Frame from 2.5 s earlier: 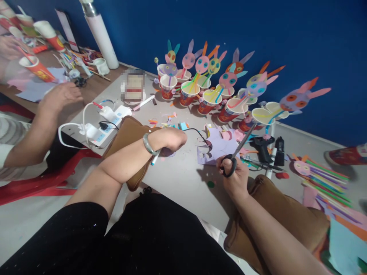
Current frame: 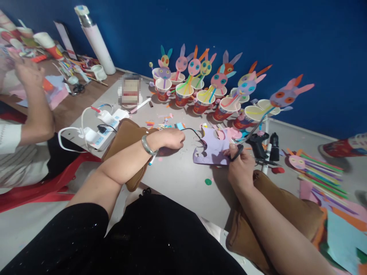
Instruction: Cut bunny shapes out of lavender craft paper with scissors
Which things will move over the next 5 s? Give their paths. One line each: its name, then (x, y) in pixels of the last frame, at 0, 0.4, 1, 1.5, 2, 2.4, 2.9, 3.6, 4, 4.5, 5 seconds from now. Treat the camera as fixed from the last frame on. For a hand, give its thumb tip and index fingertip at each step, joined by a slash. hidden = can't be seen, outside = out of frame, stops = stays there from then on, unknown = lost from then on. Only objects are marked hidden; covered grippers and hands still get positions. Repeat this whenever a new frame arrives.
black-handled scissors: (243, 142) (242, 143) (246, 156) (255, 163) (252, 159) (242, 164) (238, 160) (211, 157) (212, 154) (217, 155) (215, 155)
lavender craft paper sheet: (213, 148) (210, 147) (210, 149) (208, 154) (208, 161) (205, 168) (212, 134) (207, 108) (213, 115) (215, 131) (213, 130)
left hand: (180, 144)/(176, 147) (193, 138)/(184, 142) (205, 148)/(204, 135) (206, 156)/(205, 149) (203, 158)/(192, 152) (199, 166)/(189, 157) (205, 134)/(196, 131) (202, 118)/(196, 121) (205, 123)/(199, 128) (215, 142)/(210, 142) (217, 139)/(202, 147)
right hand: (230, 143)/(227, 154) (229, 144)/(226, 154) (228, 155)/(227, 163) (232, 163)/(231, 169) (230, 159)/(231, 167) (218, 166)/(223, 170) (217, 162)/(220, 167) (198, 166)/(207, 171) (201, 166)/(203, 168) (210, 164)/(207, 167) (207, 164)/(207, 168)

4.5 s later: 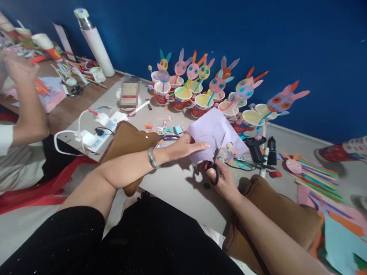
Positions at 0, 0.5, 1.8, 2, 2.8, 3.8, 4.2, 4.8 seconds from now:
left hand: (213, 147)/(208, 146) (215, 144)/(201, 152) (216, 145)/(201, 153) (216, 145)/(200, 153) (216, 142)/(192, 149) (216, 143)/(192, 149) (214, 142)/(190, 148) (213, 140)/(188, 145)

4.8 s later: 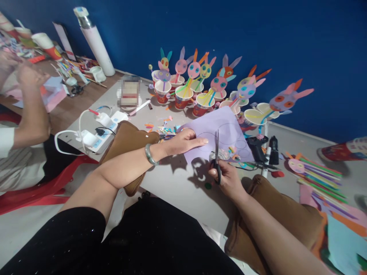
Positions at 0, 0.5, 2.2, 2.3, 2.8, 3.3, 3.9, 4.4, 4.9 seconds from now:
black-handled scissors: (217, 157) (216, 157) (215, 159) (215, 159) (215, 159) (214, 160) (220, 160) (225, 157) (223, 156)
lavender craft paper sheet: (215, 135) (215, 138) (213, 143) (213, 143) (213, 143) (215, 146) (221, 144) (233, 142) (233, 139)
left hand: (214, 140)/(189, 145) (211, 144)/(188, 144) (210, 144)/(190, 143) (211, 145)/(190, 143) (209, 145)/(190, 143) (209, 149)/(191, 146) (208, 126)/(193, 139) (211, 172)/(212, 162) (206, 127)/(207, 143)
right hand: (206, 168)/(212, 173) (203, 171)/(210, 173) (204, 170)/(207, 170) (204, 170)/(207, 171) (204, 170)/(209, 171) (204, 171)/(211, 172) (214, 168)/(213, 172) (219, 167)/(216, 171) unknown

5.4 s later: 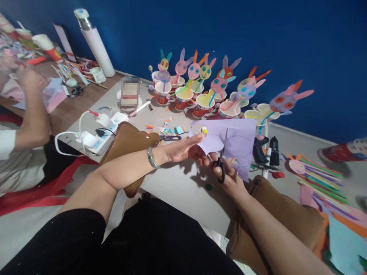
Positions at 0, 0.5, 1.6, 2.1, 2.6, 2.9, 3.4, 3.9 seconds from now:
left hand: (206, 131)/(216, 150) (213, 146)/(205, 142) (210, 145)/(204, 134) unknown

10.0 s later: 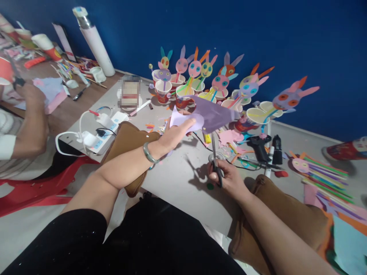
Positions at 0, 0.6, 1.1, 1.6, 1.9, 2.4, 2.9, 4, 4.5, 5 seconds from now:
lavender craft paper sheet: (206, 116) (215, 133) (213, 127) (215, 135) (218, 140) (218, 141) (219, 142) stops
left hand: (195, 118)/(196, 123) (205, 133)/(203, 131) (202, 130)/(200, 127) (204, 136)/(202, 132) (206, 140)/(204, 136) (208, 143)/(206, 139) (209, 141)/(203, 143) (209, 141)/(204, 140) (209, 143)/(206, 143) (211, 141)/(203, 145)

